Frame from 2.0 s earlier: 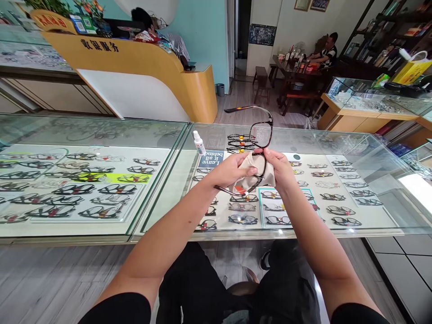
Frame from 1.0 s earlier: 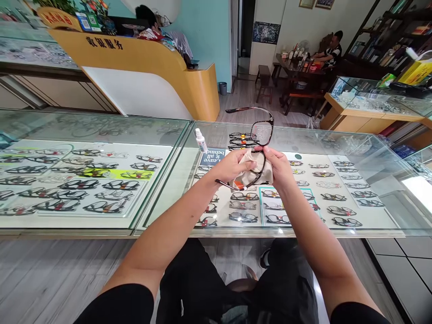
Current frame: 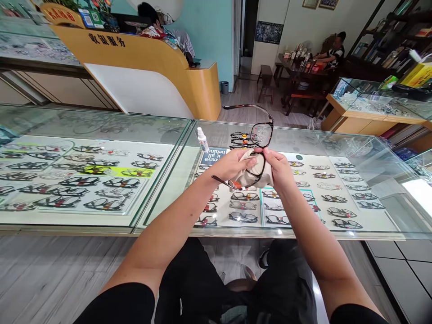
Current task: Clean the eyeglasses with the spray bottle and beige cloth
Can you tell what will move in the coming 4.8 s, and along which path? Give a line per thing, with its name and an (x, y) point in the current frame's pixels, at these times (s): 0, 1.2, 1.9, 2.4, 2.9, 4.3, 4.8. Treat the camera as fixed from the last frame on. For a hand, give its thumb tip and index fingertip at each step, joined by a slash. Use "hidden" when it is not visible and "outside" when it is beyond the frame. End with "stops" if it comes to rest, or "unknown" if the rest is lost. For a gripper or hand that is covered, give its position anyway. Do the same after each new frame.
dark-framed eyeglasses: (260, 150) (256, 155) (252, 160) (251, 160) (252, 159) (248, 163) (258, 154)
beige cleaning cloth: (254, 169) (240, 159) (238, 161) (238, 160) (239, 160) (237, 163) (237, 157)
left hand: (264, 162)/(262, 158) (246, 139)/(249, 148) (249, 144)/(247, 153) (249, 143)/(247, 152) (250, 147)/(248, 151) (255, 150)/(247, 155) (237, 131)/(241, 141)
right hand: (263, 149)/(254, 152) (261, 151)/(253, 161) (254, 157)/(247, 166) (252, 158)/(246, 167) (253, 157)/(247, 165) (249, 161)/(246, 170) (265, 154)/(258, 161)

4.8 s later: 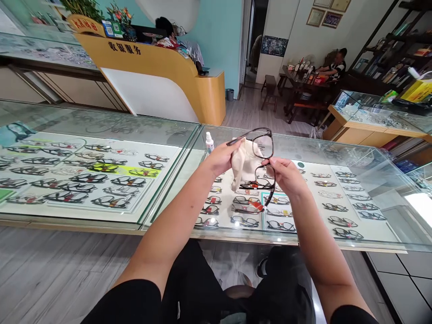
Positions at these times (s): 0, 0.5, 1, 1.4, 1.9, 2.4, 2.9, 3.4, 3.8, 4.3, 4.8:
dark-framed eyeglasses: (264, 160) (271, 175) (261, 170) (262, 150) (267, 150) (270, 150) (266, 155) (269, 153) (268, 154) (270, 152) (266, 154)
beige cleaning cloth: (243, 162) (241, 174) (240, 184) (245, 174) (247, 179) (252, 178) (249, 182) (251, 179) (252, 173) (255, 177) (250, 178)
left hand: (245, 138)/(247, 148) (248, 149)/(249, 165) (252, 167)/(249, 183) (251, 150)/(256, 169) (258, 154)/(260, 172) (263, 155)/(264, 171) (270, 165)/(258, 173) (270, 165)/(265, 168) (273, 170)/(267, 164) (268, 162)/(268, 165) (267, 157)/(266, 160)
right hand: (271, 160)/(263, 167) (276, 175)/(283, 183) (273, 174)/(281, 183) (272, 155)/(275, 162) (267, 151)/(260, 152) (272, 152)/(265, 154) (264, 158)/(260, 158) (269, 153)/(262, 156) (267, 154)/(260, 156) (273, 151)/(264, 153) (266, 155)/(259, 160)

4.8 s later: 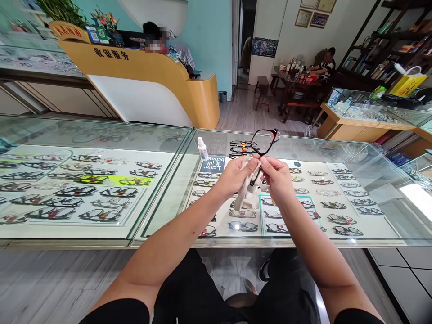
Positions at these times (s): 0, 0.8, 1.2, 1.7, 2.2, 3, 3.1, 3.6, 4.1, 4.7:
dark-framed eyeglasses: (260, 157) (262, 154) (259, 156) (258, 156) (275, 149) (270, 153) (267, 158) (266, 172) (266, 166) (272, 160)
beige cleaning cloth: (244, 183) (243, 180) (244, 181) (243, 183) (234, 173) (195, 180) (190, 180) (190, 180) (196, 181) (201, 181)
left hand: (261, 160)/(261, 163) (260, 167)/(258, 168) (258, 158)/(257, 167) (260, 159)/(261, 164) (239, 139)/(234, 155) (227, 166)/(222, 161) (240, 162)/(234, 144) (258, 181)/(257, 143) (247, 164)/(243, 140) (192, 181)/(189, 182)
right hand: (259, 158)/(252, 163) (265, 155)/(257, 156) (261, 157)/(253, 159) (259, 159)/(254, 163) (281, 149)/(272, 149) (277, 150)/(268, 155) (274, 153)/(266, 160) (269, 165)/(265, 175) (271, 159)/(267, 168) (277, 154)/(271, 162)

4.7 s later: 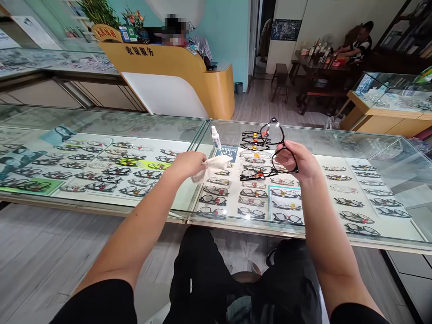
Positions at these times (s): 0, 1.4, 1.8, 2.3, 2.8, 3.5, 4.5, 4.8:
dark-framed eyeglasses: (279, 147) (266, 143) (264, 144) (268, 143) (266, 144) (277, 137) (280, 136) (274, 143)
beige cleaning cloth: (213, 166) (260, 158) (258, 161) (261, 157) (259, 159) (227, 142) (217, 163) (217, 163)
left hand: (205, 166)/(203, 167) (271, 154)/(268, 150) (269, 151)/(265, 156) (270, 157)/(269, 154) (262, 143)/(263, 155) (228, 146)/(227, 143) (256, 174)/(256, 176) (259, 165)/(257, 157)
right hand: (284, 141)/(278, 149) (267, 144)/(265, 151) (265, 146)/(262, 152) (270, 142)/(267, 149) (268, 143)/(265, 150) (283, 136)/(280, 143) (285, 135)/(282, 141) (281, 139)/(277, 147)

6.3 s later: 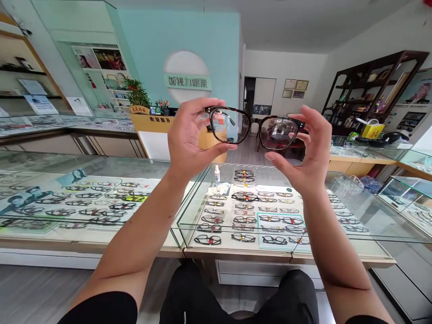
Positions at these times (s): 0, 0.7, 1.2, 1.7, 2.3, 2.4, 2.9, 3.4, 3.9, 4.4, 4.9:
dark-framed eyeglasses: (255, 127) (279, 117) (279, 111) (274, 118) (254, 123) (253, 126) (248, 160) (246, 170) (249, 173) (251, 178) (251, 188)
left hand: (237, 160)/(217, 103) (246, 168)/(214, 67) (244, 159)/(209, 68) (246, 175)/(197, 67) (236, 157)/(207, 99) (238, 158)/(211, 105) (243, 168)/(232, 153) (243, 177)/(233, 165) (245, 180)/(236, 170) (243, 183)/(240, 170) (243, 190)/(246, 174)
right hand: (268, 157)/(298, 109) (286, 156)/(345, 85) (290, 155)/(365, 74) (286, 155)/(337, 92) (270, 148)/(305, 104) (267, 150)/(296, 112) (254, 168)/(265, 155) (252, 177)/(260, 168) (254, 178)/(262, 169) (263, 169)/(256, 175) (251, 186)/(251, 191)

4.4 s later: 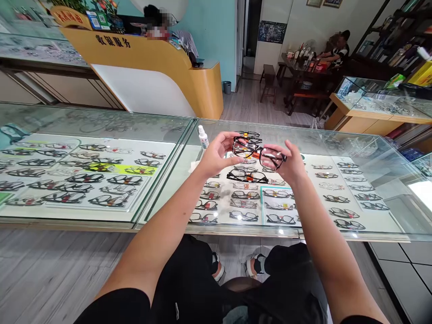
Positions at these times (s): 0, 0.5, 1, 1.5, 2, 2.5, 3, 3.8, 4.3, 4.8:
dark-framed eyeglasses: (258, 153) (257, 170) (254, 169) (257, 157) (253, 156) (249, 154) (251, 164) (247, 165) stops
thin-framed eyeglasses with yellow tag: hidden hidden hidden hidden hidden hidden hidden (248, 158) (248, 156) (251, 149)
left hand: (244, 164)/(238, 137) (243, 176)/(249, 146) (242, 174)/(249, 145) (247, 155)/(246, 157) (249, 157)/(248, 159) (243, 156)/(243, 157) (251, 161)/(250, 163) (245, 155)/(245, 155) (246, 154)/(246, 155) (250, 147)/(250, 147)
right hand: (282, 139)/(266, 147) (259, 168)/(257, 174) (257, 168)/(258, 170) (257, 157)/(259, 158) (253, 160)/(247, 158) (271, 146)/(266, 148) (302, 133)/(294, 158) (267, 146)/(270, 160) (251, 164)/(249, 162) (251, 161)/(252, 163)

